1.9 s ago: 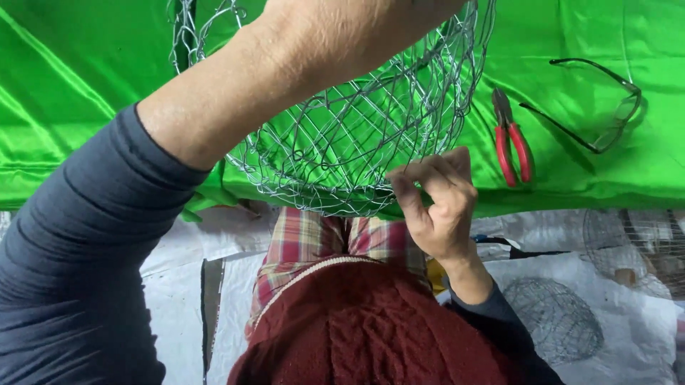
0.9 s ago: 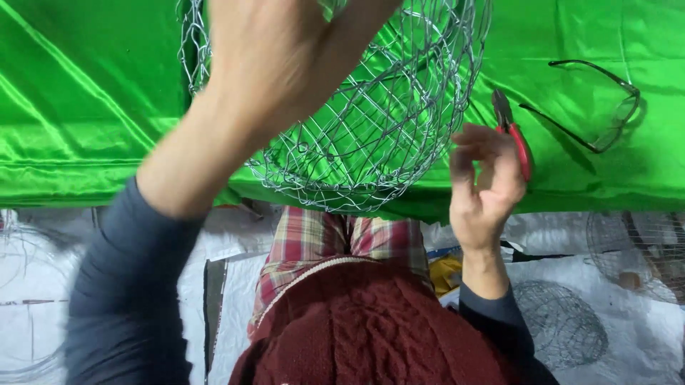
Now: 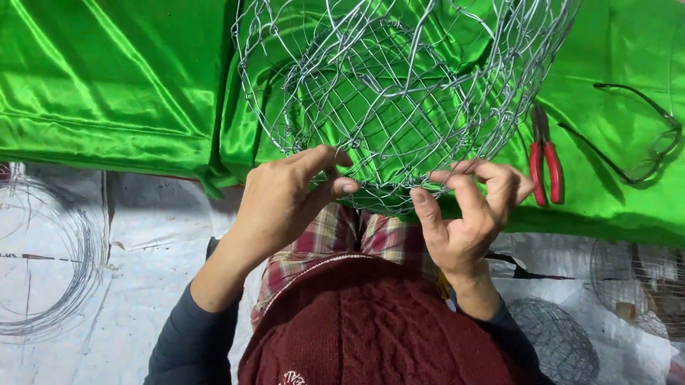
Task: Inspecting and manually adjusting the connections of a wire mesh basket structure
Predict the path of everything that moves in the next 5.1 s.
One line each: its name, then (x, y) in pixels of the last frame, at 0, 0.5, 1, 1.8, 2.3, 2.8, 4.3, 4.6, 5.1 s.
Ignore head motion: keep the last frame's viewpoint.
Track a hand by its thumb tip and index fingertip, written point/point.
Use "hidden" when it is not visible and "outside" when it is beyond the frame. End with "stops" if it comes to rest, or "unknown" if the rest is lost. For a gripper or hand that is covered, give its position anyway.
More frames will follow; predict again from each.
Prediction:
left hand: (356, 188)/(346, 161) (310, 147)/(300, 127) (287, 114)/(308, 77) (316, 122)/(333, 114) (317, 105)/(332, 80) (350, 163)/(329, 82) (369, 147)/(325, 132) (370, 144)/(326, 126) (317, 143)/(269, 109)
right hand: (411, 189)/(434, 177) (415, 181)/(431, 198) (417, 187)/(434, 199) (418, 187)/(435, 201) (419, 191)/(440, 188) (476, 178)/(501, 150) (382, 149)/(411, 148) (387, 143)/(414, 145) (544, 118)/(572, 85)

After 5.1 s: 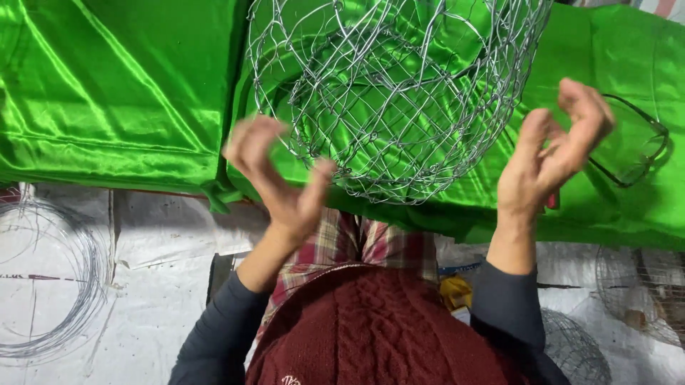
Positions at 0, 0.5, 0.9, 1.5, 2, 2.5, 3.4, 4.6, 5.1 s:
wire mesh basket: (391, 91) (401, 91) (420, 114) (434, 107) (458, 91) (458, 91) (494, 109) (470, 137) (470, 137)
left hand: (324, 142)/(280, 112) (243, 53)/(241, 8) (253, 4)/(280, 5) (309, 4)/outside (303, 12)/outside outside outside (275, 175)/(259, 156) (251, 204)/(238, 189)
right hand: (530, 114)/(554, 85) (555, 112)/(535, 68) (560, 154)/(565, 111) (536, 165)/(558, 126) (550, 74)/(557, 68) (684, 90)/outside (624, 77)/(649, 76) (632, 105)/(628, 101) unknown

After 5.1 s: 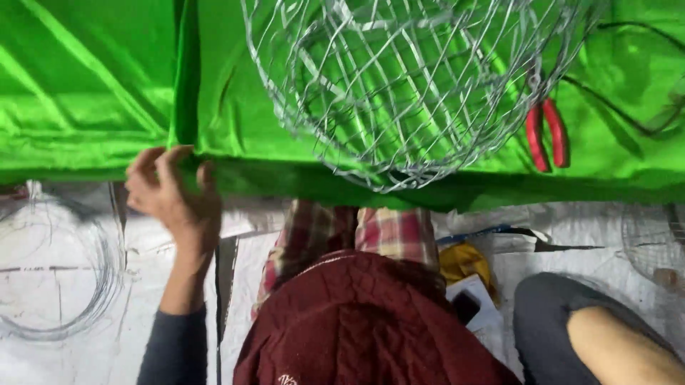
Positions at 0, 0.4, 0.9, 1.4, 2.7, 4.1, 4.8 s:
wire mesh basket: (412, 75) (412, 75) (412, 75) (421, 59) (408, 67) (465, 63) (397, 51)
left hand: (212, 166)/(188, 150) (268, 202)/(252, 184) (345, 188)/(313, 148) (370, 160)/(356, 132) (367, 161)/(361, 142) outside outside

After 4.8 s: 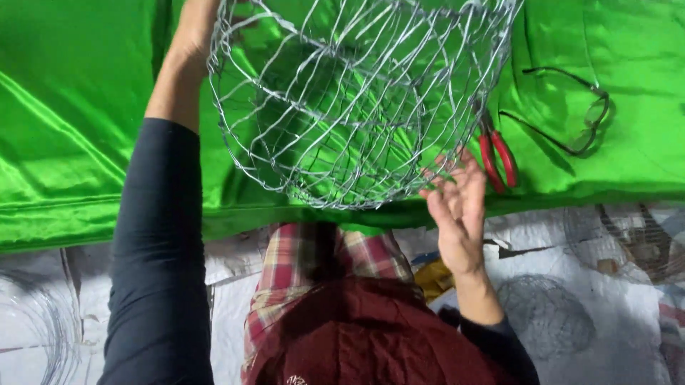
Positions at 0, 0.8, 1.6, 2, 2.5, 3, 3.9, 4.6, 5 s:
wire mesh basket: (353, 96) (340, 111) (347, 106) (343, 108) (359, 103) (350, 105) (348, 112) (352, 114) (346, 116)
left hand: outside (255, 167)/(247, 147) (262, 166)/(261, 171) (262, 169)/(259, 170) (182, 126)/(188, 86) (150, 104)/(163, 39) (294, 203)/(273, 178) (330, 203)/(306, 186) (328, 201)/(303, 186)
right hand: (428, 192)/(466, 144) (428, 171)/(455, 144) (424, 171)/(461, 135) (420, 166)/(452, 142) (490, 109)/(483, 79) (508, 104)/(487, 45) (380, 196)/(393, 183) (366, 191)/(382, 194) (391, 191)/(387, 192)

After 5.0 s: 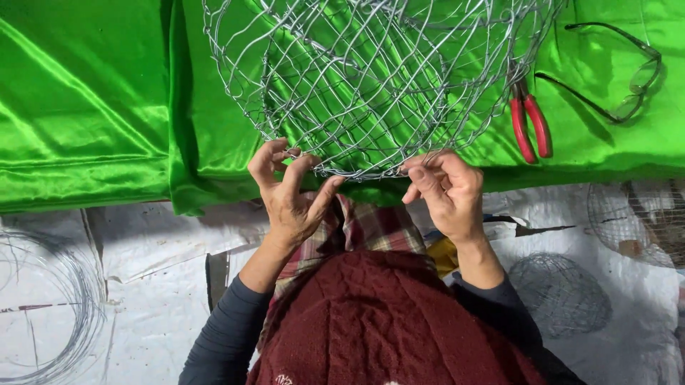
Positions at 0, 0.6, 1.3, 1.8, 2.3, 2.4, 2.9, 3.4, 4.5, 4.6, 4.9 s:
wire mesh basket: (369, 77) (372, 75) (371, 79) (372, 78) (373, 81) (373, 81) (376, 81) (384, 81) (372, 57) (362, 62) (367, 64)
left hand: (344, 175)/(317, 157) (331, 167)/(316, 158) (323, 166)/(314, 159) (316, 163)/(311, 157) (316, 165)/(310, 160) (315, 165)/(309, 160) (317, 167)/(312, 163) (321, 170)/(314, 163) (177, 53)/(204, 8) (152, 56)/(190, 9) (99, 29)/outside
right hand: (414, 167)/(410, 167) (417, 170)/(413, 156) (434, 160)/(425, 150) (435, 168)/(434, 156) (414, 170)/(470, 129) (409, 173)/(463, 129) (405, 173)/(436, 146) (400, 168)/(439, 156) (516, 63)/(502, 17) (528, 52)/(507, 0) (570, 49)/outside

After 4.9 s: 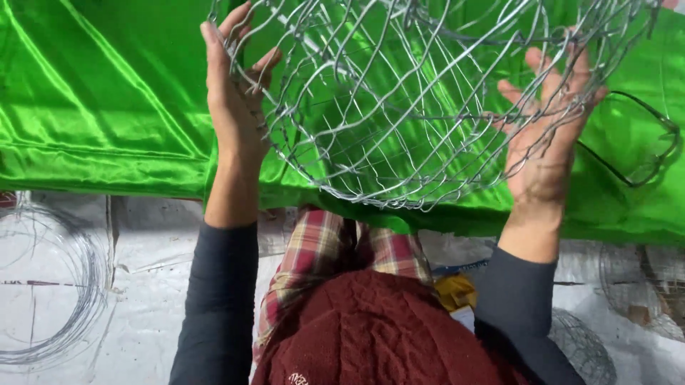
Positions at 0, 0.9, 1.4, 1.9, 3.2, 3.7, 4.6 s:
wire mesh basket: (412, 96) (447, 111) (433, 101) (435, 105) (438, 103) (432, 98) (449, 94)
left hand: (203, 40)/(250, 5) (365, 200)/(359, 185) (350, 179)/(373, 178) (373, 164)/(387, 168) (382, 171)/(395, 173) (396, 196)/(384, 170) (402, 193)/(400, 187)
right hand: (586, 106)/(572, 43) (499, 187)/(553, 156) (483, 183)/(534, 148) (378, 174)/(411, 163) (395, 167)/(428, 156) (442, 194)/(475, 171) (417, 191)/(446, 185)

